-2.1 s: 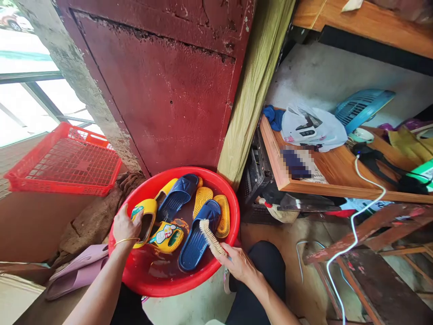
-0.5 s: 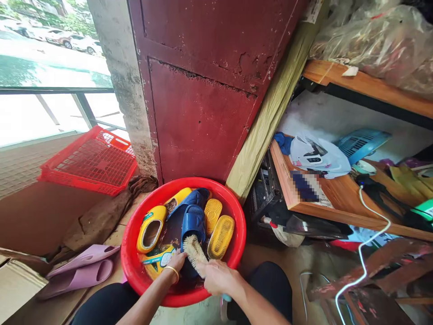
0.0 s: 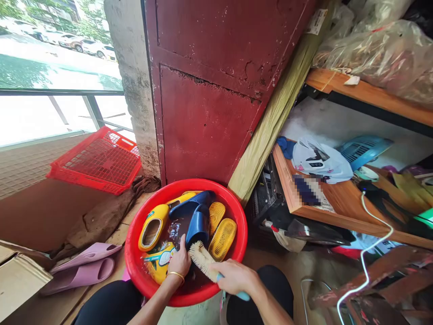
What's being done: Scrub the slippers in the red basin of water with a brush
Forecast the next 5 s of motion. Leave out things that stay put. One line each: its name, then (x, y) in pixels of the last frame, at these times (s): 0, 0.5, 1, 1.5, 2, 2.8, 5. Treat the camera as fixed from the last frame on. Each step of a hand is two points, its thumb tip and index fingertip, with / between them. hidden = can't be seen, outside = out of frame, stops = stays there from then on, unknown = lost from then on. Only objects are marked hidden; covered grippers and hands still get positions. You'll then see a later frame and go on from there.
scrub brush with blue handle: (206, 264) (213, 233) (212, 237) (205, 255) (210, 240) (217, 217) (218, 238)
navy blue slide slipper: (198, 231) (200, 237) (202, 242) (201, 233) (187, 242) (188, 237) hidden
right hand: (222, 284)/(208, 274) (218, 255)/(211, 241) (220, 258)/(213, 252) (218, 277)/(207, 265) unknown

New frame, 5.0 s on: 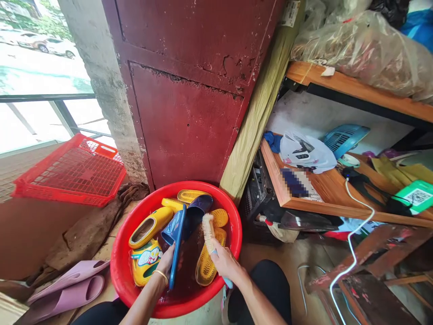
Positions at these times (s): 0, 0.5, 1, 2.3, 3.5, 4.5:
scrub brush with blue handle: (211, 239) (197, 220) (200, 228) (202, 219) (224, 241) (230, 241)
navy blue slide slipper: hidden hidden (184, 247) (189, 240) (161, 216) (152, 236)
right hand: (215, 255)/(209, 241) (207, 241)/(200, 225) (205, 246)/(200, 231) (211, 236)/(204, 222) (227, 259)/(223, 244) (232, 248)/(228, 242)

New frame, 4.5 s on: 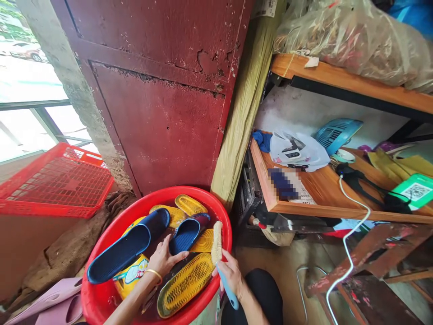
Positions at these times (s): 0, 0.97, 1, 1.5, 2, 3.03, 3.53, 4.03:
scrub brush with blue handle: (218, 251) (178, 279) (177, 280) (166, 292) (179, 259) (198, 236) (208, 234) (180, 253)
navy blue slide slipper: (188, 233) (164, 250) (163, 250) (163, 254) (162, 258) (160, 254) (160, 253) (166, 252)
left hand: (182, 250)/(171, 236) (165, 258)/(168, 252) (166, 258)/(168, 252) unknown
right hand: (219, 259)/(217, 251) (187, 301)/(178, 292) unknown

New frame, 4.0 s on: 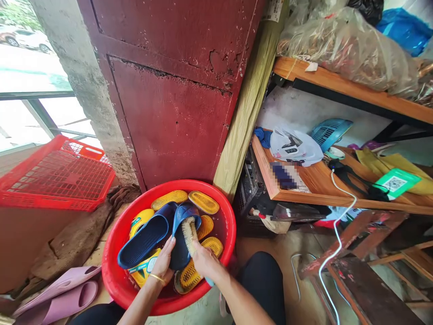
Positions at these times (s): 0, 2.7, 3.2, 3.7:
scrub brush with blue handle: (191, 238) (219, 222) (223, 223) (225, 221)
navy blue slide slipper: (182, 235) (148, 211) (154, 221) (154, 221)
yellow cartoon slipper with teal trim: (204, 226) (204, 226) (219, 219) (218, 215)
left hand: (177, 238)/(180, 233) (145, 226)/(149, 227) (205, 239)/(202, 225) (203, 228)/(198, 225)
right hand: (195, 261)/(191, 245) (219, 236)/(220, 224) (222, 231)/(222, 225) (223, 231)/(223, 224)

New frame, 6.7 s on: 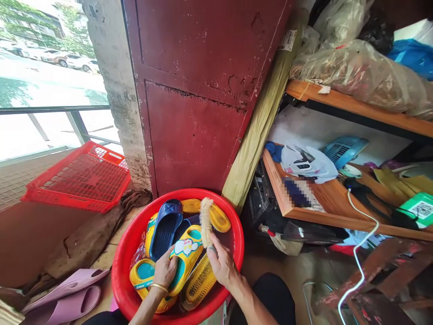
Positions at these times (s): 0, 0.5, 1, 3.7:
scrub brush with blue handle: (206, 226) (205, 229) (216, 246) (229, 256)
yellow cartoon slipper with teal trim: (181, 260) (185, 259) (165, 235) (167, 245)
yellow slipper with blue insole: (200, 283) (200, 283) (200, 283) (190, 245)
left hand: (179, 255)/(184, 249) (169, 259)/(178, 240) (153, 242)/(152, 228) (188, 245)/(189, 241)
right hand: (210, 252)/(207, 233) (213, 255)/(207, 237) (224, 269)/(219, 253) (227, 272)/(228, 259)

